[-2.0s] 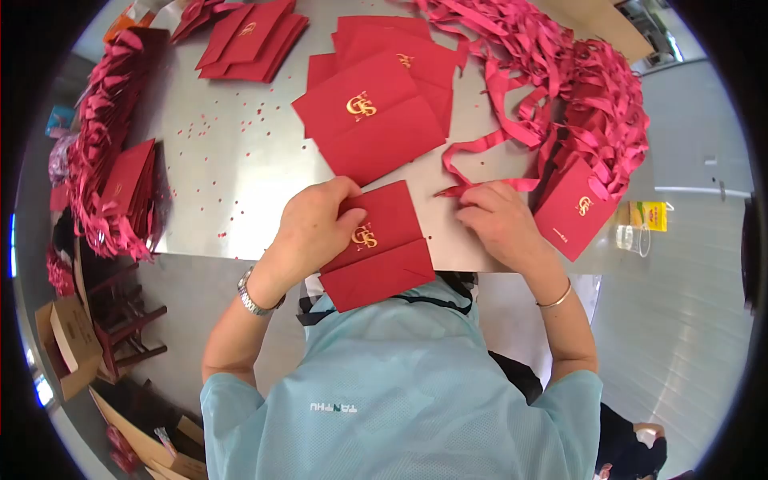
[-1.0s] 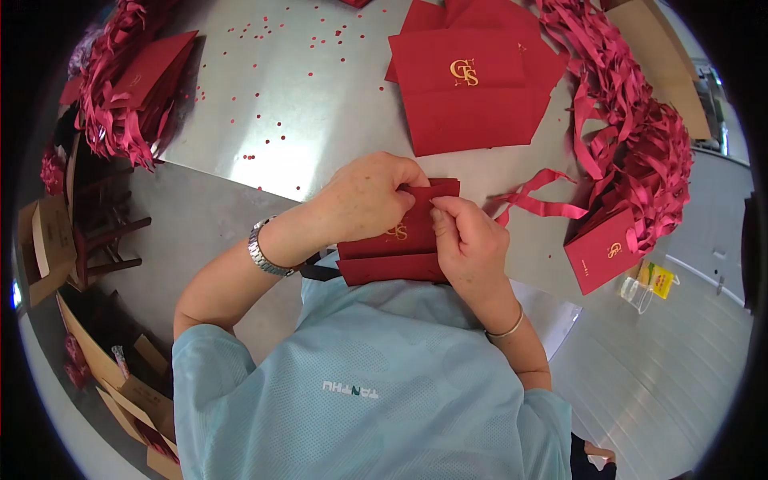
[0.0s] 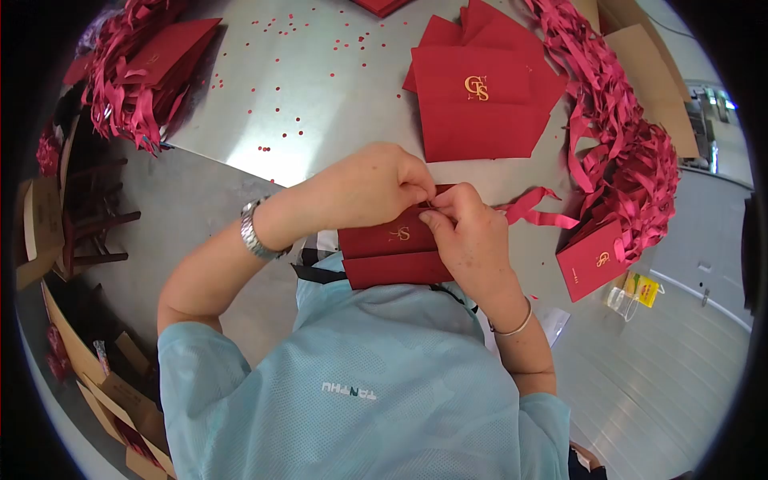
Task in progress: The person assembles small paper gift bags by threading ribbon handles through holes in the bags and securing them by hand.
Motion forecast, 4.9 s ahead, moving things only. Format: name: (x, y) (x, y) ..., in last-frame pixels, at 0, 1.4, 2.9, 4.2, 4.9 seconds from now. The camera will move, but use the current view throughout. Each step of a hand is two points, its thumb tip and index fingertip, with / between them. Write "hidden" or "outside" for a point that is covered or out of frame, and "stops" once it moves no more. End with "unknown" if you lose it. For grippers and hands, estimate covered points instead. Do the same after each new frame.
red paper gift bag with gold logo: (396, 238) (409, 240) (383, 247) (454, 230) (448, 242)
pink ribbon handle: (518, 204) (466, 229) (434, 210) (458, 206) (453, 192)
left hand: (420, 195)/(425, 193) (369, 204)/(362, 194) (361, 213)/(361, 206) (374, 214)/(377, 209) (400, 215)/(398, 208)
right hand: (426, 211)/(443, 202) (541, 202)/(542, 193) (389, 233)/(393, 230) (401, 216)/(413, 204) (393, 237)/(426, 225)

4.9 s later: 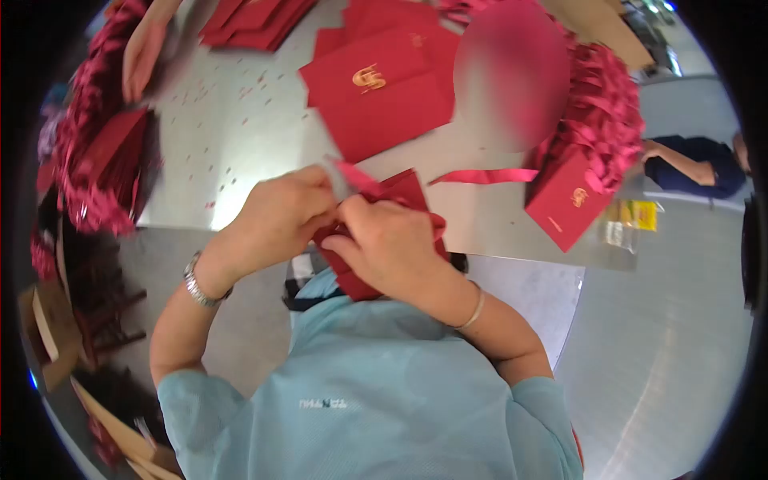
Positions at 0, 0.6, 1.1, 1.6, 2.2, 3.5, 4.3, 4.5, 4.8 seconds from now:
red paper gift bag with gold logo: (382, 234) (368, 230) (370, 232) (372, 234) (385, 237) (365, 235) (362, 240) (358, 241) (355, 242)
pink ribbon handle: (370, 185) (364, 207) (368, 205) (357, 198) (352, 163) (343, 143) (339, 148) stops
left hand: (327, 223)/(323, 218) (268, 165)/(283, 129) (331, 163)/(344, 156) (302, 154)/(309, 138) (349, 203)/(342, 199) (353, 202)/(357, 189) stops
right hand: (329, 245)/(353, 224) (400, 241)/(404, 191) unknown

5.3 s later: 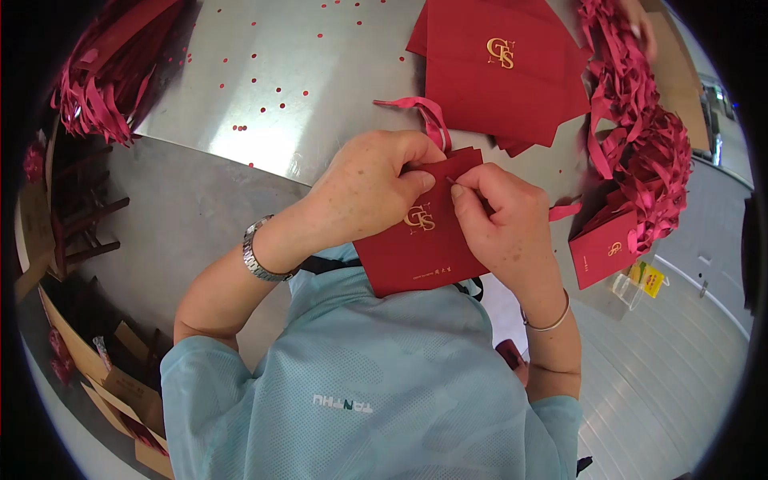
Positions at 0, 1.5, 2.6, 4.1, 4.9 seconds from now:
red paper gift bag with gold logo: (420, 228) (417, 237) (426, 231) (393, 243) (398, 241)
pink ribbon handle: (560, 212) (454, 185) (503, 229) (483, 185) (484, 181)
left hand: (421, 176)/(429, 165) (353, 117)/(369, 103) (366, 202)/(358, 191) (363, 207)/(371, 197) (357, 198)/(362, 186)
right hand: (461, 188)/(469, 191) (452, 213)/(471, 180) (576, 381)/(585, 337) (392, 213)/(405, 220) (395, 216)/(398, 207)

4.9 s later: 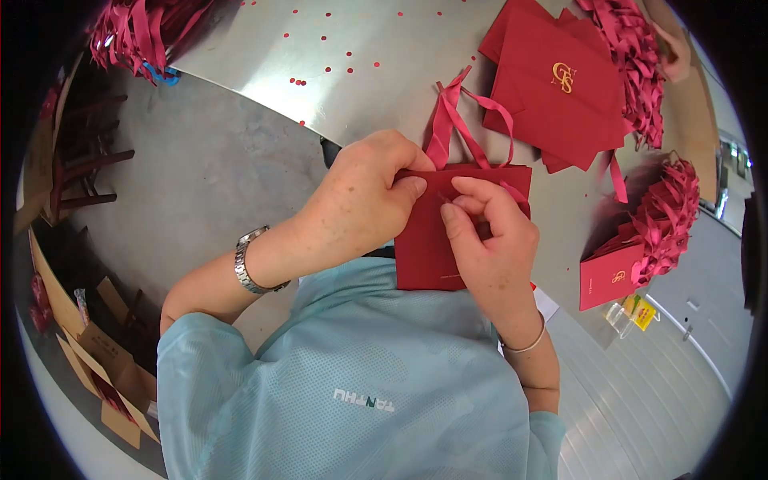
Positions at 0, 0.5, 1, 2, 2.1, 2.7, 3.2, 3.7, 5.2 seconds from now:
red paper gift bag with gold logo: (439, 232) (432, 229) (509, 211) (536, 245) (537, 234) (529, 236) (529, 236) (529, 236) (520, 229)
pink ribbon handle: (502, 115) (492, 109) (506, 130) (550, 175) (561, 174) (582, 174) (582, 174) (582, 174) (572, 173)
pink ribbon handle: (511, 192) (510, 189) (520, 188) (530, 191) (517, 168) (525, 200) (531, 207) (535, 211) (514, 194)
left hand: (411, 180)/(419, 170) (413, 183)/(420, 172) (440, 193)/(449, 186) (460, 112)/(462, 108) (465, 120)/(465, 116) (470, 141)/(468, 134) (478, 151)/(478, 142) (482, 152)/(489, 143) (460, 100)/(465, 99)
right hand: (449, 205)/(455, 197) (445, 194)/(451, 199) (450, 210)/(462, 202) (506, 237)/(515, 223) (517, 229)/(530, 214) (603, 248)/(638, 231) (650, 319)/(661, 325) (655, 306)/(673, 306) (533, 223)/(565, 202)

